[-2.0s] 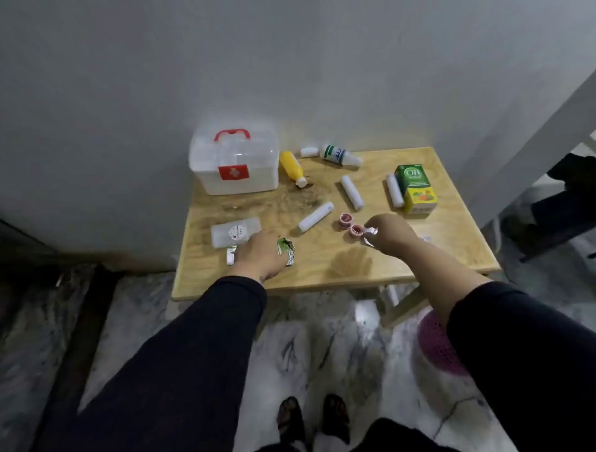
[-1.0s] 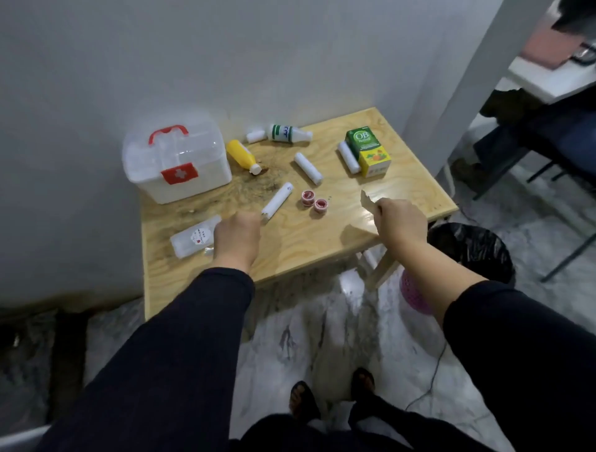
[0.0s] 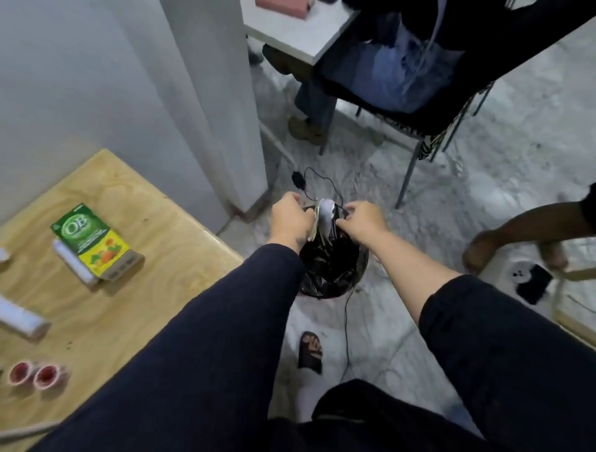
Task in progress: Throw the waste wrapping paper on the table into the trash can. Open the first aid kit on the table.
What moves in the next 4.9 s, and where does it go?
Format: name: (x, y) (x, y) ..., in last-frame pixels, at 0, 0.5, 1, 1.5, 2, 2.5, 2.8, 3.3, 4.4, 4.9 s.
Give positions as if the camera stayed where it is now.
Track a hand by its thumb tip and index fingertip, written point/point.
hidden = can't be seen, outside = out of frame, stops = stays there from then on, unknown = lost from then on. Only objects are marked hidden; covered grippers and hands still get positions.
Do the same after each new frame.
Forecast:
green and silver wrapper: (312, 224) (301, 265) hidden hidden hidden hidden hidden hidden hidden hidden
left hand: (312, 207)/(300, 198) (286, 214)/(286, 197) (43, 358)/(51, 322) outside outside outside outside outside outside outside
right hand: (339, 220)/(342, 215) (321, 217)/(320, 201) (108, 332)/(109, 291) outside outside outside outside outside outside (6, 351)/(46, 317)

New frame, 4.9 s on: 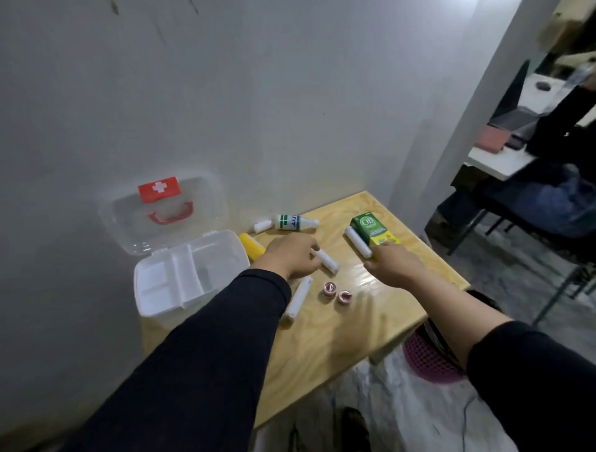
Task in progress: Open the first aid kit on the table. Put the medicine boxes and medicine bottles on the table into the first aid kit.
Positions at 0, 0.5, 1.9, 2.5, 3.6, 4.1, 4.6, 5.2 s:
green and yellow medicine box: (374, 231) (372, 233) (222, 250) (210, 268) (210, 278) stops
clear plastic box with label: (223, 349) (223, 349) (223, 349) (223, 349) (228, 349) (244, 271) (215, 257) (207, 264)
left hand: (317, 256)/(318, 246) (350, 246)/(346, 240) (210, 283)/(174, 268) (204, 283)/(171, 268) stops
right hand: (364, 261)/(372, 256) (375, 252)/(391, 240) (229, 251)/(228, 215) (213, 271)/(213, 253) (242, 354)/(233, 322) (258, 284)/(252, 252) (225, 260)/(226, 241) (203, 271)/(206, 246)

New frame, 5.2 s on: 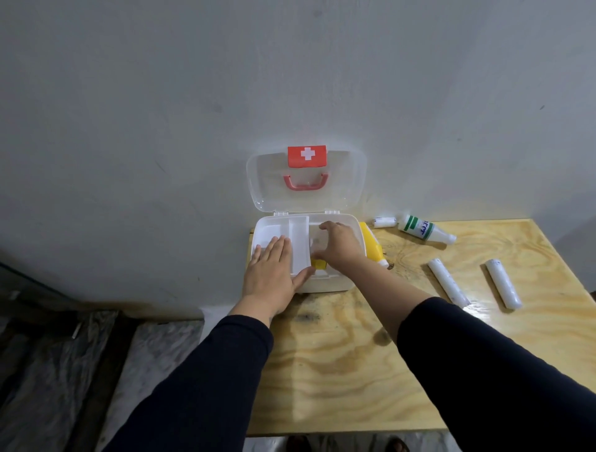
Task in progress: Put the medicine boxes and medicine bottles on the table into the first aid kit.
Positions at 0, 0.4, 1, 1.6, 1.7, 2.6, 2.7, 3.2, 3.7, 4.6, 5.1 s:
white bottle with green label: (426, 229) (426, 229) (426, 229) (422, 223) (423, 223) (335, 236) (335, 236) (336, 230) stops
yellow bottle with white cap: (372, 245) (372, 245) (372, 245) (372, 245) (372, 245) (372, 245) (372, 245) (372, 245) (374, 242) (351, 229) (343, 255)
right hand: (314, 250)/(323, 223) (357, 232)/(360, 212) (451, 241)/(452, 228) (441, 226)/(443, 215) (435, 219)/(436, 205) (342, 224)/(336, 210) (342, 224)/(336, 210) (380, 234)/(383, 224) (388, 255)/(388, 244) (360, 209)/(365, 189) (347, 243)/(343, 224)

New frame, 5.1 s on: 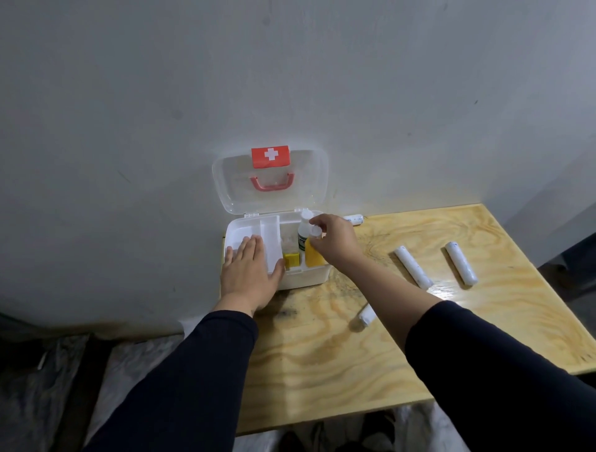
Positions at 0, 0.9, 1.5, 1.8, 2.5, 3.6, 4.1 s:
long white bandage roll: (461, 263) (467, 259) (421, 251) (422, 252) (326, 213) (291, 249) (295, 257)
long white bandage roll: (413, 267) (413, 267) (413, 260) (415, 258) (319, 216) (287, 252) (292, 260)
left hand: (281, 257)/(257, 233) (397, 253)/(386, 247) (396, 267)/(390, 272) (393, 266)/(381, 261) (293, 257)/(285, 235) (264, 266)/(258, 265) (276, 249)/(274, 254)
right hand: (317, 237)/(312, 219) (457, 260)/(461, 251) (415, 260)/(419, 259) (428, 263)/(428, 258) (317, 229)/(327, 207) (297, 254)/(297, 229) (380, 276)/(377, 266)

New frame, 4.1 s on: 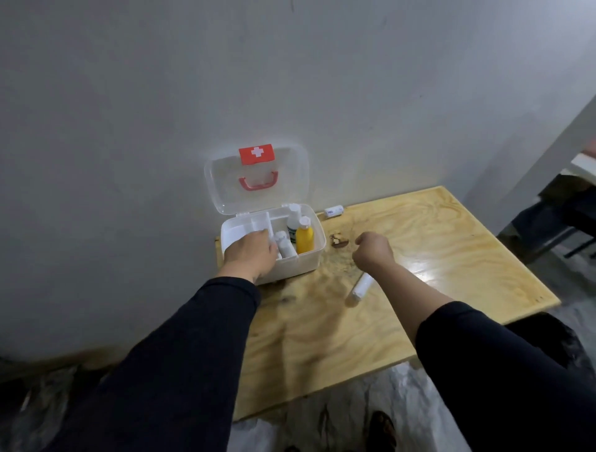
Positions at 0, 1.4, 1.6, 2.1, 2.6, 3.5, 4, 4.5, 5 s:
long white bandage roll: (362, 286) hidden hidden hidden (255, 225) (265, 241) stops
short white bandage roll: (333, 212) (327, 223) (327, 209) (252, 216) (244, 254) stops
red and white tape roll: (397, 277) (397, 277) (397, 277) (397, 277) (397, 277) (397, 277) (398, 280) (381, 250) (249, 217)
left hand: (270, 237)/(268, 243) (266, 239)/(254, 224) (263, 239)/(255, 226) (260, 256)/(232, 235) (248, 259)/(221, 237) (349, 243)/(342, 239) (376, 287)/(369, 279) (347, 275)/(341, 271) (260, 257)/(235, 247)
right hand: (363, 252)/(360, 245) (336, 218)/(325, 213) (330, 208)/(323, 201) (251, 221)/(246, 211) (251, 223)/(257, 227) (387, 240)/(376, 234) (406, 285)/(392, 273) (377, 251)/(372, 247) (242, 218)/(241, 209)

